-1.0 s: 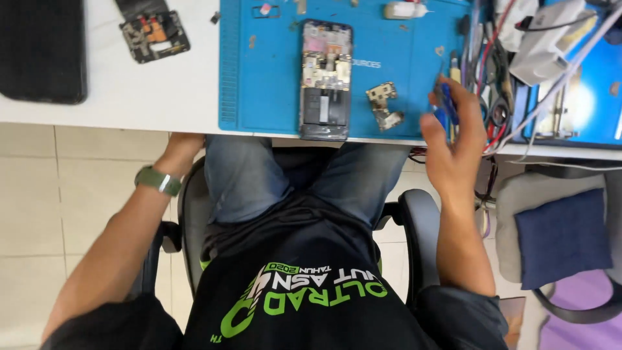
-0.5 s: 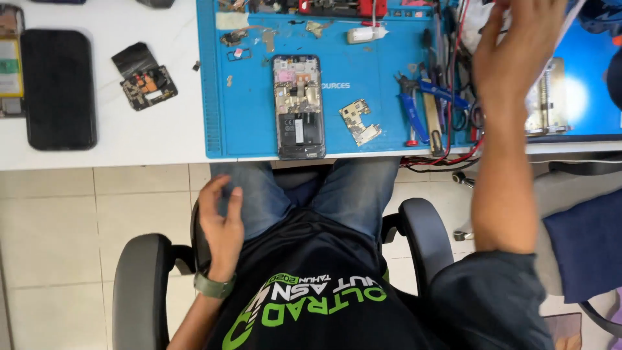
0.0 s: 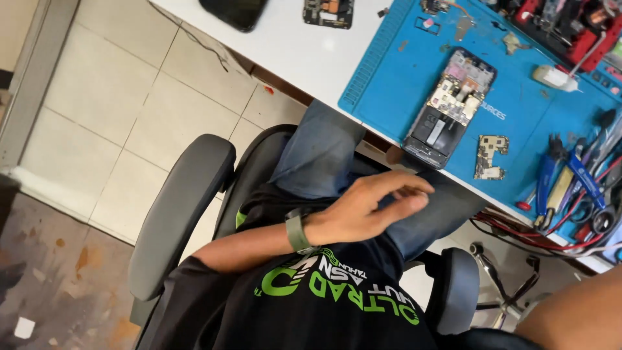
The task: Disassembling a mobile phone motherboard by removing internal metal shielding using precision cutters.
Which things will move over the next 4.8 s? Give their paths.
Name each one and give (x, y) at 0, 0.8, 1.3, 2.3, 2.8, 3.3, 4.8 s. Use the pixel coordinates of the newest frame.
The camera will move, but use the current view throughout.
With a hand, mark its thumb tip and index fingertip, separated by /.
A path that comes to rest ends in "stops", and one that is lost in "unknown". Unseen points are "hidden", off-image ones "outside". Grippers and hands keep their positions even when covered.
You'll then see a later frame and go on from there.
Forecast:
crumpled white tissue: hidden (346, 196) (330, 171) (299, 201) (275, 203) (259, 200) (273, 223)
left hand: (421, 202)/(433, 189) (333, 205)/(342, 210) (209, 128)/(282, 123) (209, 161)/(200, 157) (188, 166)/(179, 165) (188, 166)/(178, 162) (173, 183)/(181, 184)

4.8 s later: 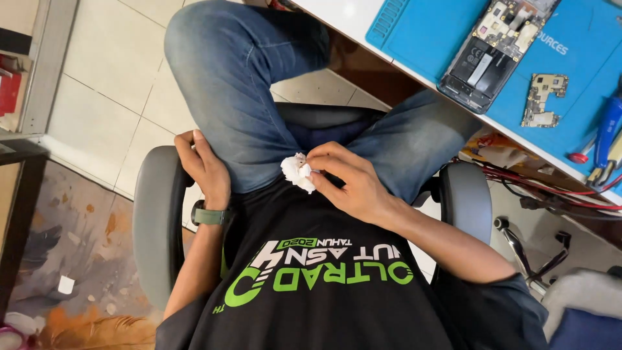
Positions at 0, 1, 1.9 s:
crumpled white tissue: (298, 172) (328, 135) hidden
left hand: (192, 136)/(200, 138) (252, 133)/(238, 108) outside
right hand: (308, 170)/(304, 166) (344, 135)/(347, 133) (481, 104)/(479, 95)

